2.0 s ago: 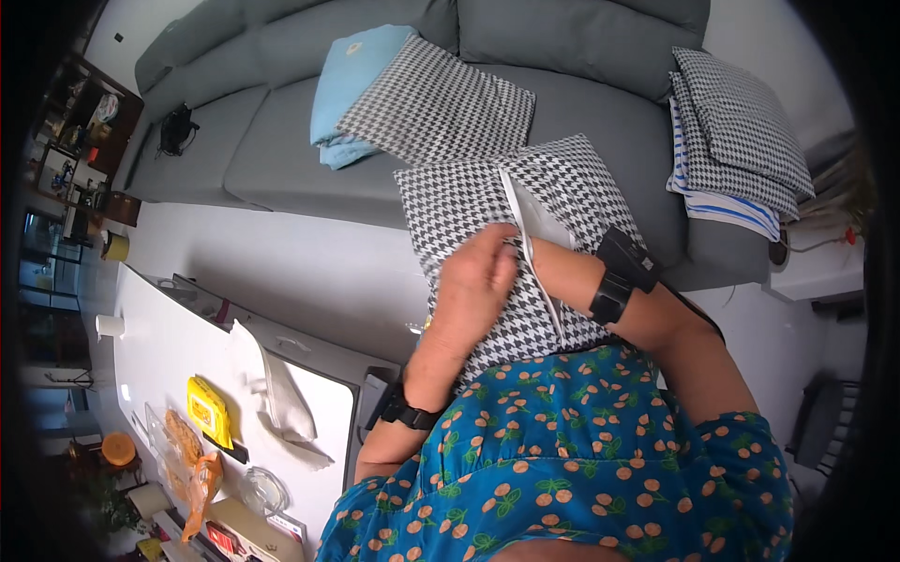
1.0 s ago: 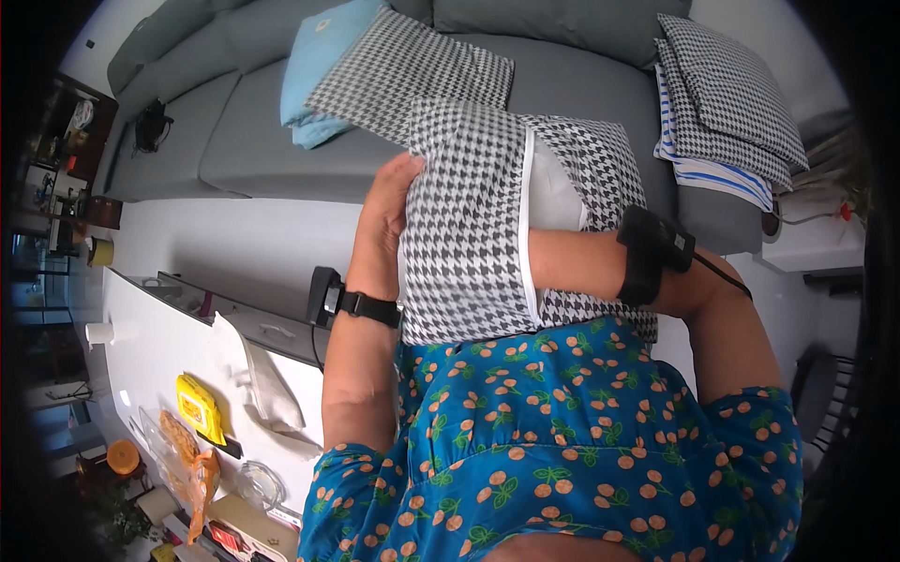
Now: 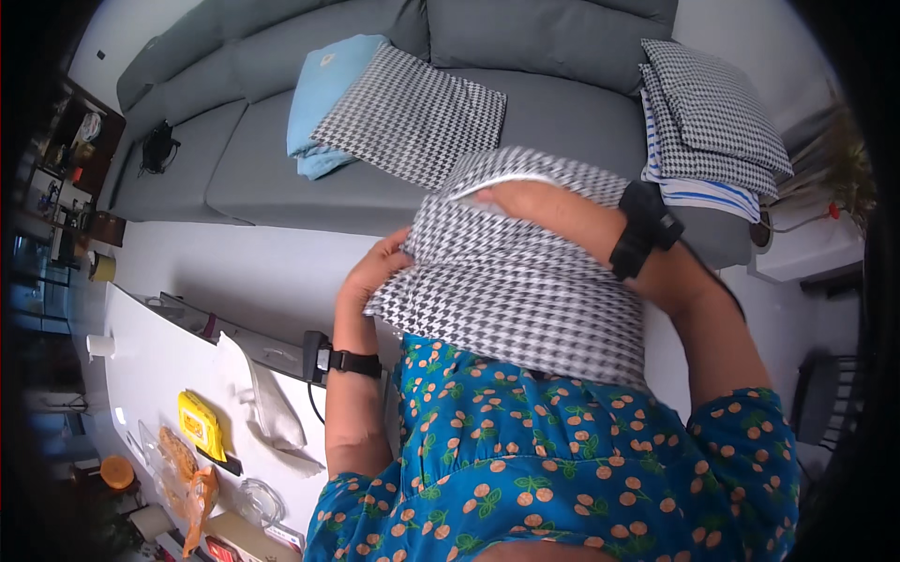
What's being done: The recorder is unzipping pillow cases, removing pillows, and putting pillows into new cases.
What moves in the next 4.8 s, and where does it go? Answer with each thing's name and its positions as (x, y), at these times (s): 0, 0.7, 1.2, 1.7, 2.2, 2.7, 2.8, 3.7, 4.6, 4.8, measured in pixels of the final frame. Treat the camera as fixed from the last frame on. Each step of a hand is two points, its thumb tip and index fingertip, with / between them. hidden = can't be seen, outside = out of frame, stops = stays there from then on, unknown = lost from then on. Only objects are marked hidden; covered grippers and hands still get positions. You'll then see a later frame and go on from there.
left hand: (411, 263)/(425, 237) (419, 211)/(413, 209) (396, 225)/(408, 230) (422, 226)/(423, 237) (424, 217)/(416, 222) (419, 244)/(407, 222) (417, 265)/(399, 248) (520, 256)/(522, 255) (528, 260)/(534, 258) (552, 237)/(553, 233)
right hand: (467, 186)/(459, 161) (446, 216)/(428, 209) (429, 229)/(430, 235) (460, 230)/(452, 230) (620, 244)/(623, 219) (605, 222)/(606, 192) (601, 230)/(596, 202) (587, 236)/(595, 236) (589, 247)/(598, 259) (586, 245)/(595, 259)

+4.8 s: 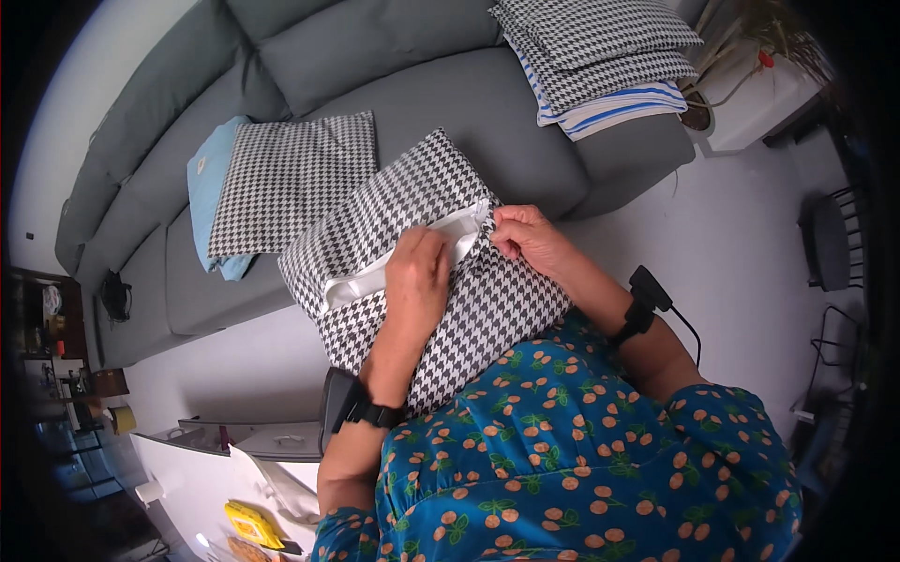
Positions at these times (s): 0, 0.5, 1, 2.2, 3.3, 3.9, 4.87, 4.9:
houndstooth pillow with white zipper: (425, 273) (422, 272) (420, 271) (425, 271) (417, 280) (411, 283) (413, 293) (415, 294)
left hand: (446, 245)/(446, 241) (474, 226)/(460, 226) (461, 219)/(454, 226) (468, 209)/(458, 209) (367, 275)/(363, 284) (341, 296)/(340, 304) (317, 317)/(319, 310) (322, 315)/(322, 310)
right hand: (493, 232)/(509, 241) (483, 231)/(493, 245) (489, 207)/(497, 195) (480, 201)/(488, 199) (480, 188)/(484, 178) (421, 261)/(420, 258) (429, 251)/(425, 243) (430, 250)/(426, 243)

